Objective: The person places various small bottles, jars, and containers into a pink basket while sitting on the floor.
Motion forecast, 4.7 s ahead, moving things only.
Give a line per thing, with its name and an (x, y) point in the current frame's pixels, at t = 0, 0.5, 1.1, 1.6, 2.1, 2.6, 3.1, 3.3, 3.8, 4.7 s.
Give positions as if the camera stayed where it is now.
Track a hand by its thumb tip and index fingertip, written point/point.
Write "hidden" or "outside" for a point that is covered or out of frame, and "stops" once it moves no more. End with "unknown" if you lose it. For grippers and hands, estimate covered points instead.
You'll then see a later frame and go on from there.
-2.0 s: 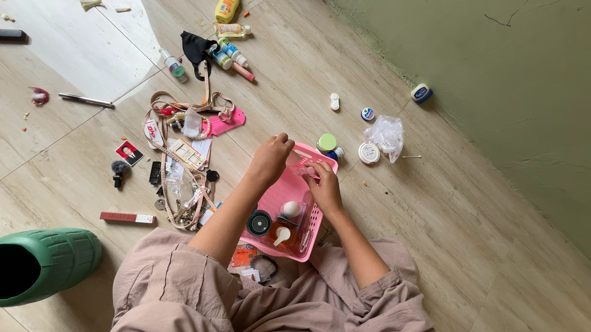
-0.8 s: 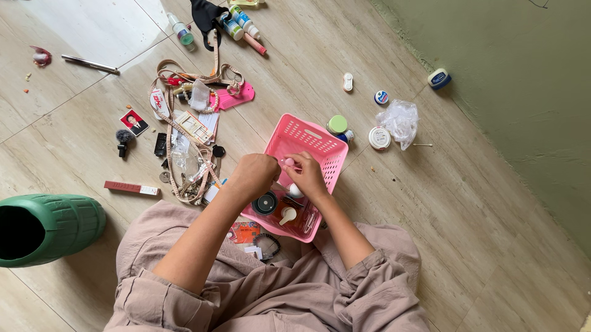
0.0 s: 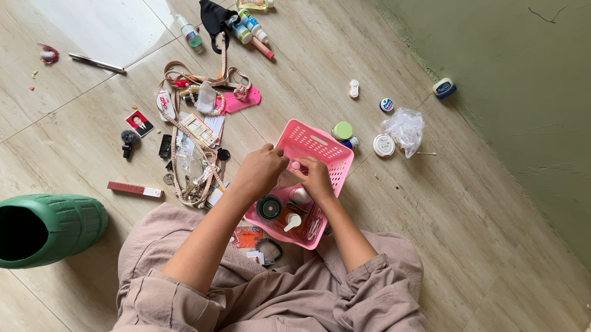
flat pale pink sachet: hidden hidden hidden (288, 172) (280, 189) (282, 186) (264, 178) stops
small pink-capped container: (295, 166) (315, 163) (303, 166) (313, 171) (284, 175) (282, 173) hidden hidden hidden hidden
left hand: (274, 175)/(280, 166) (292, 141)/(299, 133) (293, 140)/(297, 138) (275, 169)/(280, 162) (266, 184)/(268, 184) (276, 180)/(268, 164) (242, 139)/(242, 134) (232, 122)/(230, 119) (209, 101)/(203, 91) (208, 99)/(204, 87)
right hand: (291, 170)/(294, 159) (312, 167)/(315, 158) (298, 168)/(298, 158) (313, 173)/(310, 163) (281, 175)/(281, 169) (291, 177)/(284, 164) (286, 150)/(282, 140) (271, 140)/(277, 143) (242, 106)/(252, 109) (250, 63)/(257, 43)

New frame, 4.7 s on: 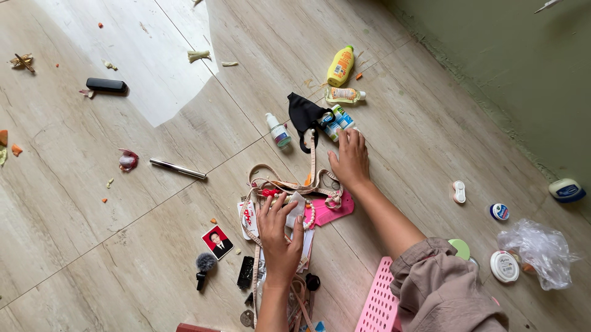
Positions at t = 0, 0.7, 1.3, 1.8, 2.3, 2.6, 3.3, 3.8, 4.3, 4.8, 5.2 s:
pink plastic basket: (392, 309) (392, 309) (392, 309) (392, 309) (392, 309) (392, 309) outside outside outside outside outside
white dropper bottle with blue-green label: (330, 127) (328, 125) (335, 152) (363, 260) (429, 309) (430, 314) outside (427, 331) outside outside (424, 320)
white capped bottle with blue-green label: (344, 118) (344, 113) (358, 141) (402, 247) (486, 313) (481, 310) (443, 317) (440, 314) (455, 327) hidden hidden
left hand: (300, 217)/(295, 202) (301, 217)/(300, 206) (321, 227)/(311, 207) (360, 258)/(359, 239) (419, 318)/(414, 287) (420, 324)/(413, 293) (417, 331)/(418, 298) outside/(414, 302) outside/(416, 302) outside/(424, 291) (403, 308)/(420, 293)
right hand: (330, 153)/(339, 132) (325, 136)/(339, 125) (339, 168)/(353, 154) (376, 284)/(381, 252) (486, 324)/(505, 302) (486, 316)/(492, 302) (430, 317)/(437, 300) (433, 317)/(439, 304) outside/(452, 305) (431, 331)/(430, 307) (430, 321)/(429, 300)

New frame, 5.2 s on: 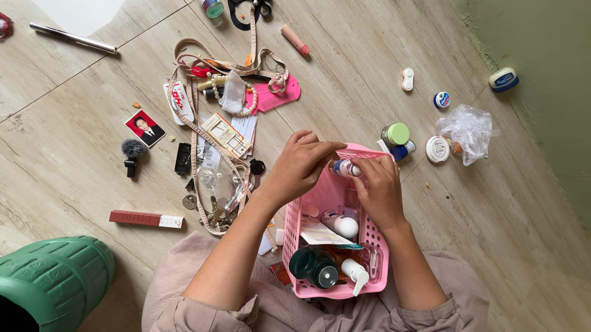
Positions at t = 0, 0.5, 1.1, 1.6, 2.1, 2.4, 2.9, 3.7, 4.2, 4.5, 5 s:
white dropper bottle with blue-green label: (344, 168) (344, 167) (345, 167) (348, 167) (355, 169) stops
glass jar with light green lid: (396, 135) (396, 135) (396, 135) (396, 135) (396, 135) (396, 135) (396, 135) (396, 135) (396, 135) (396, 135) (382, 132)
left hand: (327, 160)/(344, 145) (333, 159)/(343, 149) (331, 162)/(343, 148) (330, 165)/(343, 149) (328, 165)/(343, 151) (330, 163)/(342, 150) (329, 162)/(340, 149) (331, 162)/(341, 151) (333, 163)/(341, 154) (335, 171)/(348, 159) (328, 174)/(342, 158)
right hand: (351, 178)/(353, 159) (350, 180)/(356, 160) (362, 190)/(372, 165) (353, 172)/(360, 161) (361, 172)/(370, 172) (363, 172)/(368, 161) (357, 191)/(358, 182) (354, 195)/(358, 174) (359, 186)/(361, 174) (391, 169)/(391, 160) (372, 144)/(383, 121)

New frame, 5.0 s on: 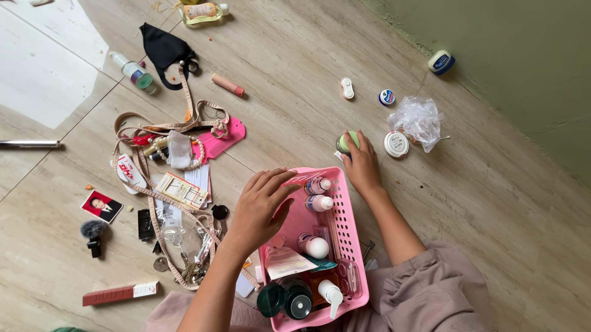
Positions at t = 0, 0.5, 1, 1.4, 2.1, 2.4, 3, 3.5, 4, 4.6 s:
glass jar with light green lid: (348, 142) (354, 138) (256, 173) (257, 169) (258, 162) (267, 168) (265, 206) (304, 219) (299, 233) (299, 232)
left hand: (289, 202)/(297, 184) (292, 200)/(298, 177) (230, 170)/(250, 156) (230, 184)/(247, 160) (247, 171)/(243, 145) (276, 187)/(256, 149) (243, 169)/(252, 165) (282, 203)/(290, 191) (275, 207)/(292, 193) (275, 208)/(290, 194)
right hand: (342, 156)/(346, 131) (350, 151)/(361, 123) (268, 204)/(259, 172) (224, 208)/(205, 163) (279, 150)/(267, 129) (285, 162)/(269, 141) (275, 197)/(263, 187) (306, 238)/(297, 207) (304, 244)/(296, 223) (302, 241)/(297, 230)

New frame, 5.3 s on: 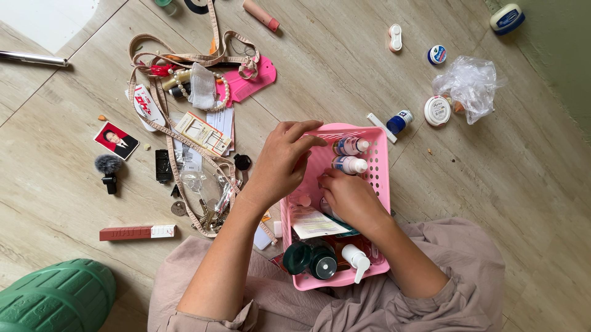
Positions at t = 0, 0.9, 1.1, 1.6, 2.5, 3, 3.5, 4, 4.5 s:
small jar with dark blue lid: (399, 122) (399, 122) (399, 122) (392, 127) (372, 129) (306, 132) (270, 117) (272, 135) (308, 144)
left hand: (304, 155)/(323, 142) (305, 150)/(321, 142) (302, 150)/(313, 141) (303, 148)/(309, 136) (309, 154)/(311, 124) (308, 152)/(301, 116) (266, 126)/(276, 100) (254, 127)/(275, 108) (286, 132)/(283, 137)
right hand: (324, 189)/(320, 185) (403, 149)/(399, 137) (405, 138)/(406, 116) (394, 137)/(386, 116) (352, 143)/(386, 115) (301, 151)/(297, 130) (294, 136)/(302, 73) (266, 148)/(239, 111) (296, 130)/(316, 133)

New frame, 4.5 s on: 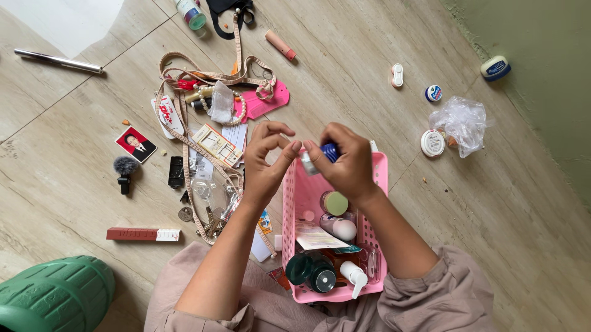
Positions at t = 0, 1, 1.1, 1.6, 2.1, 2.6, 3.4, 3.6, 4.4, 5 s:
small jar with dark blue lid: (319, 158) hidden hidden hidden hidden (335, 164) (335, 164) (335, 164) (335, 164) hidden
left hand: (299, 146)/(295, 150) (289, 152)/(304, 144) (289, 152)/(304, 144) (291, 153)/(307, 147) (294, 151)/(307, 147) (297, 155)/(307, 152) (370, 177)/(384, 170) (424, 175)/(438, 172) (455, 113)/(459, 105) (452, 95)/(467, 67)
right hand: (308, 145)/(326, 149) (335, 183)/(327, 172) (335, 184)/(329, 172) (331, 180)/(327, 171) (330, 189)/(323, 177) (330, 189)/(326, 175) (465, 164)/(469, 158) (487, 147)/(489, 142) (502, 139)/(520, 124) (514, 143)/(529, 133)

